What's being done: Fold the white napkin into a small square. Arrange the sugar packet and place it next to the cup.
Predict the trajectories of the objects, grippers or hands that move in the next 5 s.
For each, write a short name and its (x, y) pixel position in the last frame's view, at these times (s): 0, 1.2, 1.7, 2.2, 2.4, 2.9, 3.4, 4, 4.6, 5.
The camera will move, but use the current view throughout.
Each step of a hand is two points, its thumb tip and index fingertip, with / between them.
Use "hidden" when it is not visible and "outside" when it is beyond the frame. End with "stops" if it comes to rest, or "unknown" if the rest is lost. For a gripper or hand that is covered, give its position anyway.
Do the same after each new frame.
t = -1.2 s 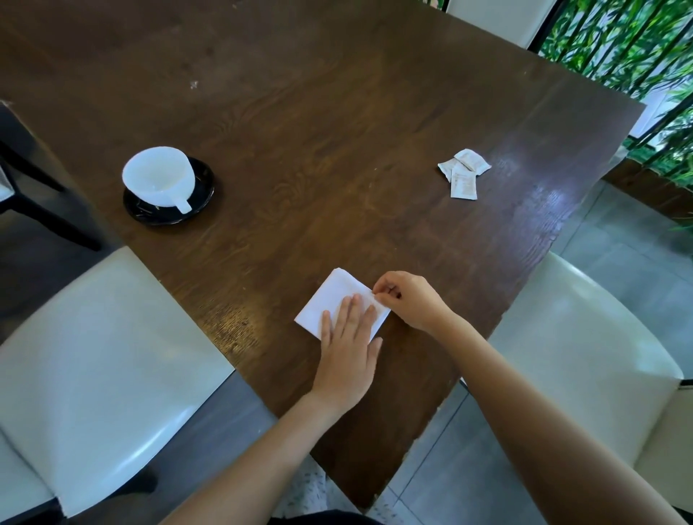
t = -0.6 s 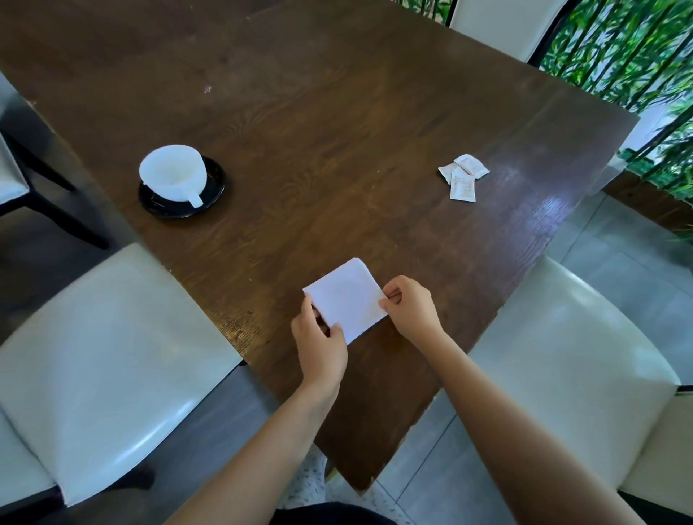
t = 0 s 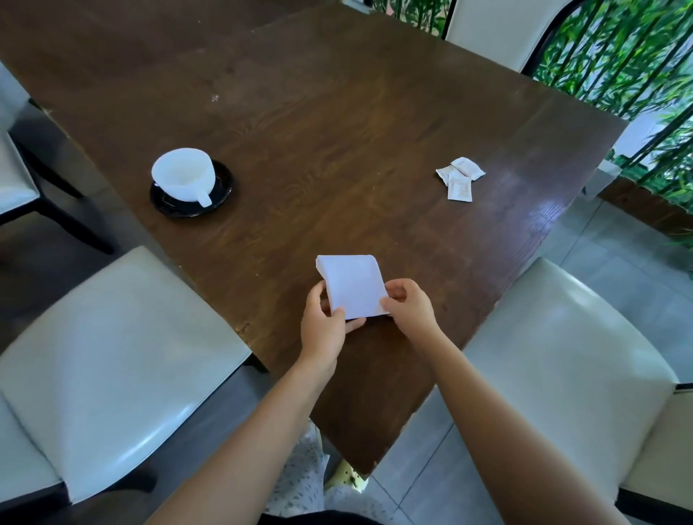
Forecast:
white folded napkin: (353, 286) (254, 251) (251, 251) (254, 252) (256, 251) stops
left hand: (346, 302)/(326, 279) (221, 243)/(226, 238) (238, 249)/(244, 225) (241, 253)/(249, 228) (243, 252)/(250, 229) (325, 188)/(335, 180) (433, 170)/(437, 167) (442, 171)/(447, 169) (450, 168)/(453, 168) (447, 175)/(453, 170)
right hand: (385, 295)/(385, 285) (280, 238)/(287, 239) (247, 254)/(280, 227) (247, 255)/(280, 228) (247, 253)/(280, 227) (373, 223)/(378, 222) (463, 188)/(476, 194) (476, 189)/(474, 188) (483, 174)/(487, 161) (496, 179)/(496, 181)

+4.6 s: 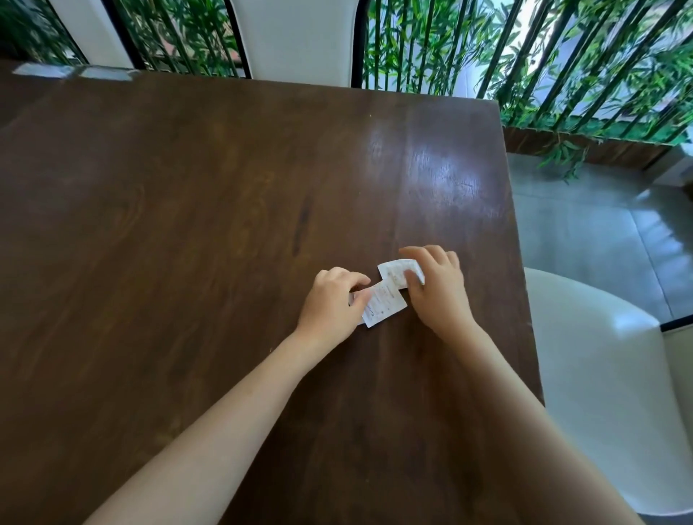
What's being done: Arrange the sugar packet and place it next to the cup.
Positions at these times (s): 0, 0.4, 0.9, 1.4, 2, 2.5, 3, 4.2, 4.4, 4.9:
bunch of sugar packets: (389, 291) (393, 294) (386, 302) (385, 299) (368, 308) (275, 334) outside hidden outside outside
left hand: (365, 286)/(367, 278) (366, 296)/(368, 280) (367, 304)/(373, 282) (383, 314)/(377, 276) (360, 323)/(362, 277) (318, 362)/(315, 343) outside unknown
right hand: (411, 269)/(404, 247) (428, 266)/(426, 263) (401, 288)/(402, 297) (391, 288)/(407, 282) (378, 292)/(382, 289) (262, 281)/(260, 302) outside unknown

